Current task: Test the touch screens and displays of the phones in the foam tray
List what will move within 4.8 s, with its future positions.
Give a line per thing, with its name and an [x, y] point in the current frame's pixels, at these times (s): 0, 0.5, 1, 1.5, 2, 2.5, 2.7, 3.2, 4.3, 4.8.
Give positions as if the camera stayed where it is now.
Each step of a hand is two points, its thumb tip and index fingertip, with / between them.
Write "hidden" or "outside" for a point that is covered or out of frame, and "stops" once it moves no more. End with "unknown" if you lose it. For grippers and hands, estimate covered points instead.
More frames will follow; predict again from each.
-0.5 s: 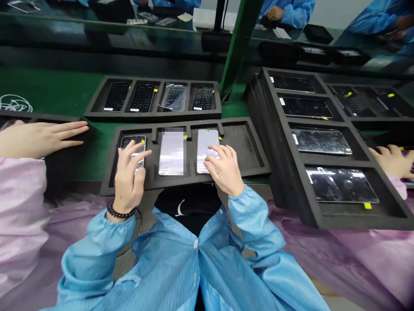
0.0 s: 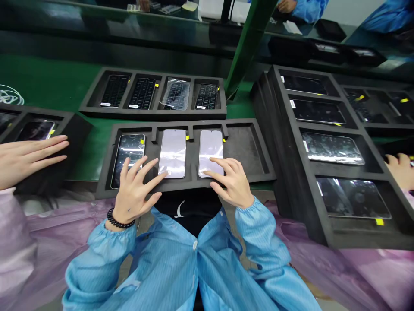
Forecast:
left hand: [160, 192]/[167, 172] [161, 191]/[167, 170] [161, 192]/[167, 170] [160, 191]/[162, 166] [160, 191]/[165, 169] [159, 192]/[163, 166] [160, 192]/[161, 164] [153, 162]/[159, 138] [172, 156]/[181, 149] [148, 141]/[158, 126]
right hand: [210, 180]/[205, 171] [208, 184]/[203, 171] [207, 184]/[203, 171] [208, 184]/[205, 165] [207, 185]/[203, 168] [206, 185]/[205, 162] [207, 184]/[210, 155] [220, 165]/[214, 148] [227, 148]/[218, 154] [232, 144]/[222, 146]

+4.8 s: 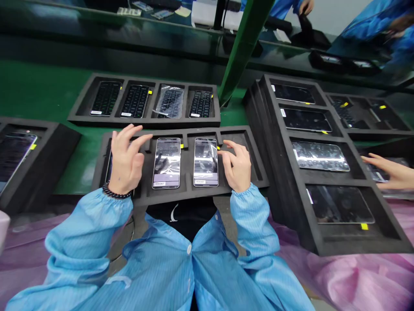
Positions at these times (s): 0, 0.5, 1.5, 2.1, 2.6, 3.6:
smartphone with yellow tag: [110, 168] [110, 168] [110, 168] [110, 168] [110, 168] [104, 157]
left hand: [140, 153]/[150, 137] [145, 161]/[118, 142] [123, 171]/[103, 150] [120, 154]/[122, 144] [109, 156]/[112, 144] [95, 124]/[119, 138]
right hand: [225, 153]/[216, 154] [225, 148]/[214, 149] [218, 149]/[212, 149] stops

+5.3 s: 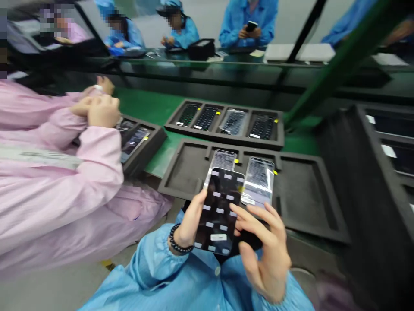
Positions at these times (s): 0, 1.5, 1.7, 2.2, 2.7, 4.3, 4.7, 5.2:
smartphone with yellow tag: [219, 211] [220, 217] [220, 214] [213, 213] [215, 210] [212, 206] [217, 218] [218, 222]
left hand: [212, 190]/[235, 200] [209, 196]/[220, 202] [209, 196]/[225, 205] [202, 192]/[223, 200] [203, 191]/[223, 199] [201, 186]/[231, 209] [209, 197]/[225, 196] [211, 205]/[225, 207]
right hand: [243, 239]/[238, 228] [224, 246]/[217, 229] [217, 261]/[206, 242] [244, 276]/[229, 253] [214, 288]/[200, 261] outside/[225, 285] [244, 248]/[241, 221] [225, 232]/[224, 211]

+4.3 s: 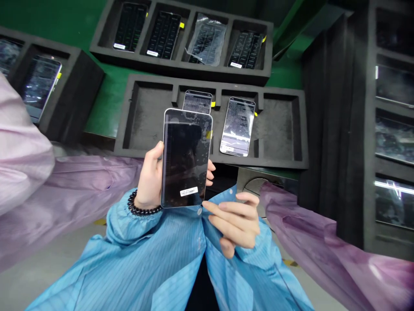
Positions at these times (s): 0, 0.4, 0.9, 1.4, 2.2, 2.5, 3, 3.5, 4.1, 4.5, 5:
smartphone with yellow tag: [186, 159] [194, 171] [196, 175] [191, 172] [197, 166] [195, 163] [190, 154] [189, 153] [194, 153] [202, 157] [202, 161]
left hand: [167, 137]/[209, 159] [181, 149]/[201, 146] [184, 158]/[202, 158] [174, 152]/[194, 156] [187, 151]/[202, 149] [181, 147]/[196, 139] [171, 132]/[213, 146] [168, 130]/[213, 147] [173, 130]/[219, 148] [184, 135]/[226, 156] [187, 140]/[220, 140]
right hand: [227, 243]/[208, 222] [226, 197]/[222, 170] [203, 185]/[199, 163] [228, 181]/[221, 164] [212, 175]/[212, 157] [213, 178]/[211, 160] [223, 209]/[209, 189] [229, 245]/[210, 223] [212, 245]/[193, 226] [192, 240]/[175, 222] [196, 230]/[182, 205]

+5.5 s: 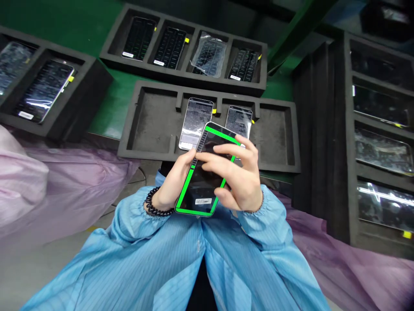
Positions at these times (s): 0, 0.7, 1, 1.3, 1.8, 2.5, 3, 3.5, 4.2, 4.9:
smartphone with yellow tag: [206, 171] [206, 172] [204, 169] [200, 170] [201, 174] [200, 162] [203, 171] [194, 155] [191, 154] [194, 157]
left hand: [195, 148]/[219, 144] [194, 143]/[225, 150] [187, 141]/[230, 156] [181, 143]/[223, 166] [186, 153]/[215, 152] [183, 136]/[224, 162] [193, 148]/[209, 140] [175, 133]/[208, 137] [172, 131]/[203, 132] [175, 136]/[206, 135]
right hand: [216, 191]/[200, 168] [210, 200]/[197, 181] [207, 239]/[189, 214] [260, 200]/[236, 180] [240, 186]/[233, 161] [189, 252]/[177, 229] [212, 169]/[209, 146] [207, 202]/[199, 182] [229, 179]/[221, 161] [204, 209]/[193, 188]

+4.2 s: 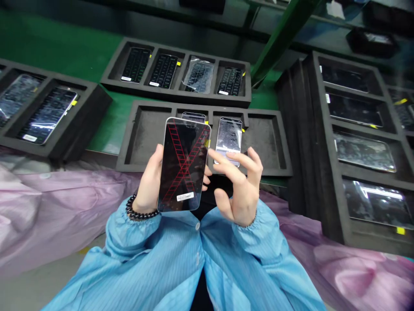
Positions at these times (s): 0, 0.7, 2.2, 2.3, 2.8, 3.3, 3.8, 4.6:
smartphone with yellow tag: [184, 165] [187, 168] [184, 163] [180, 160] [161, 145] [184, 171] [185, 170] [181, 167]
left hand: [166, 144]/[194, 144] [169, 149]/[197, 146] [162, 143]/[194, 140] [160, 141]/[196, 141] [136, 128]/[182, 135] [167, 151]/[200, 162] [165, 147]/[203, 165] [160, 144]/[202, 160]
right hand: [218, 186]/[210, 170] [197, 216]/[187, 197] [190, 207]/[184, 188] [191, 211]/[184, 193] [194, 224]/[188, 208] [224, 198]/[211, 177] [229, 210]/[212, 190] [186, 246]/[175, 231]

